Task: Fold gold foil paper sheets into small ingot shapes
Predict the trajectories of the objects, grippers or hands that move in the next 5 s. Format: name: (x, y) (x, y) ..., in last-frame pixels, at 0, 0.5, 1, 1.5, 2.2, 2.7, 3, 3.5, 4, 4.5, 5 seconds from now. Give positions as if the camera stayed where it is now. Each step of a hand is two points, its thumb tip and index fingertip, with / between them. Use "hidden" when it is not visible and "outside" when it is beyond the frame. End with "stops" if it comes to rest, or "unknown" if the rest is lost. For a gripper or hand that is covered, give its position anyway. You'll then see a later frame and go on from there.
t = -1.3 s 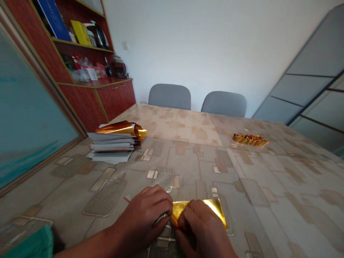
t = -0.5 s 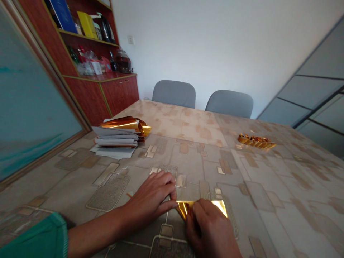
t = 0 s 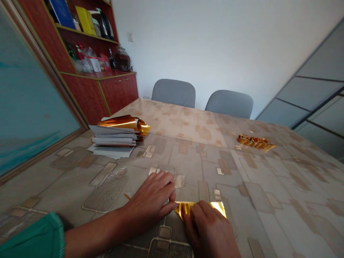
gold foil paper sheet: (199, 210) (199, 210) (199, 209) (199, 209) (188, 215) (187, 214) (194, 216) (174, 236) (167, 245) (176, 230) (176, 209)
left hand: (176, 201)/(171, 201) (173, 199)/(171, 202) (172, 199)/(171, 202) (179, 226)/(187, 233) outside/(193, 229) outside/(195, 231) (171, 221)/(182, 213) (185, 213)/(182, 212) (189, 232)/(187, 235) outside/(162, 257) (162, 220)/(162, 233)
right hand: (191, 207)/(190, 222) (186, 212)/(191, 221) (186, 207)/(189, 218) (187, 206)/(190, 218) (195, 221)/(189, 220) (198, 215)/(186, 195) (206, 220)/(196, 222) unknown

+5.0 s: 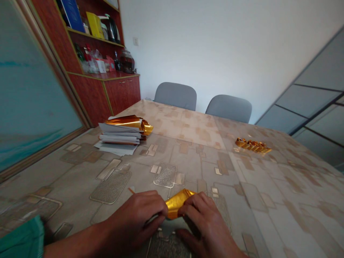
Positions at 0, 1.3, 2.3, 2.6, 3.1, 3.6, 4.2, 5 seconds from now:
gold foil paper sheet: (176, 204) (179, 202) (177, 203) (178, 201) (178, 204) (182, 203) (182, 204) (186, 210)
left hand: (163, 213)/(163, 225) (171, 210)/(168, 208) (166, 204)/(161, 212) (172, 208)/(171, 214) (169, 221)/(173, 221) (164, 225)/(176, 221) (142, 225)/(165, 217) (176, 208)/(191, 204)
right hand: (181, 230)/(178, 219) (183, 211)/(182, 219) (183, 208)/(182, 216) (182, 205)/(182, 215) (184, 209)/(183, 214) (185, 224)/(178, 222) (190, 240)/(177, 222) (201, 212)/(186, 200)

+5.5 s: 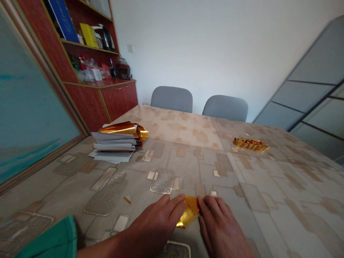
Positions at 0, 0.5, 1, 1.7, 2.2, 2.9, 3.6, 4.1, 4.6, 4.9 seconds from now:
gold foil paper sheet: (188, 211) (185, 214) (182, 214) (184, 212) (183, 218) (180, 214) (184, 211) stops
left hand: (164, 217)/(185, 206) (178, 212)/(191, 208) (176, 215)/(182, 203) (172, 212)/(175, 217) (179, 215)/(175, 225) (173, 223)/(171, 234) (171, 231)/(185, 218) (170, 229)/(184, 215) (169, 234)/(184, 218) (170, 232)/(186, 216)
right hand: (205, 214)/(195, 205) (193, 201)/(192, 206) (196, 205)/(191, 202) (197, 215)/(196, 226) (188, 226)/(192, 234) (189, 219)/(186, 225) (187, 206)/(188, 210) (186, 205)/(189, 207) (185, 203)/(188, 205) (184, 203)/(188, 205)

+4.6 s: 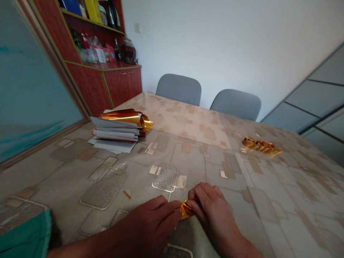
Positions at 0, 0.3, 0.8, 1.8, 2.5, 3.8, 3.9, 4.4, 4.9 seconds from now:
gold foil paper sheet: (185, 209) (185, 211) (185, 210) (182, 209) (182, 210) (188, 209) (188, 208) (189, 209) (180, 204)
left hand: (170, 235)/(187, 220) (171, 233)/(189, 218) (167, 236)/(190, 218) outside/(183, 227) outside/(185, 228) (175, 253)/(192, 222) (171, 256)/(192, 224) outside/(193, 224) (177, 210)/(178, 202)
right hand: (187, 202)/(191, 204) (186, 201)/(191, 204) (185, 195)/(191, 201) (187, 206)/(190, 207) (190, 207)/(190, 208) (195, 229)/(190, 209) (191, 241)/(186, 215) (202, 253)/(189, 223) (190, 203)/(189, 204)

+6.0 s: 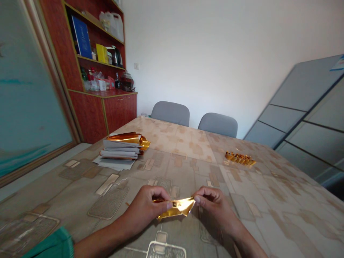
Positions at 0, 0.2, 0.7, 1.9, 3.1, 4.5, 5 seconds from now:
gold foil paper sheet: (178, 207) (178, 212) (176, 214) (174, 203) (173, 201) stops
left hand: (173, 203)/(169, 209) (173, 208)/(169, 212) (176, 198)/(175, 202) (175, 200)/(170, 199) (183, 208)/(179, 207) (183, 209)/(183, 207) (183, 205)/(184, 210)
right hand: (195, 195)/(196, 204) (200, 189)/(196, 195) (181, 208)/(184, 220) (185, 212)/(179, 199) (181, 205)/(184, 216) (176, 208)/(183, 217) (179, 204)/(182, 217)

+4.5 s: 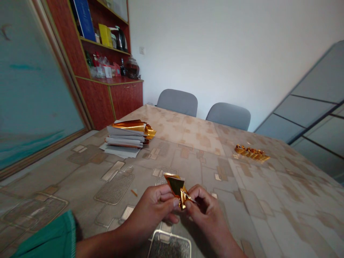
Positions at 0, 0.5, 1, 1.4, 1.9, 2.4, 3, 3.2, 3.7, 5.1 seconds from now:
left hand: (190, 202)/(189, 200) (190, 199)/(190, 202) (189, 202)/(189, 212) (187, 197)/(185, 207) (186, 197)/(186, 206) (185, 195)/(182, 209) (183, 192)/(182, 205) (185, 192)/(185, 203) (184, 192)/(183, 205) (184, 190)/(181, 197)
right hand: (182, 200)/(189, 208) (185, 196)/(188, 208) (181, 204)/(187, 216) (185, 202)/(189, 214) (185, 200)/(193, 210) (185, 203)/(190, 208) (180, 203)/(188, 198) (178, 204)/(186, 196) (187, 199)/(187, 188) (186, 196)/(187, 214)

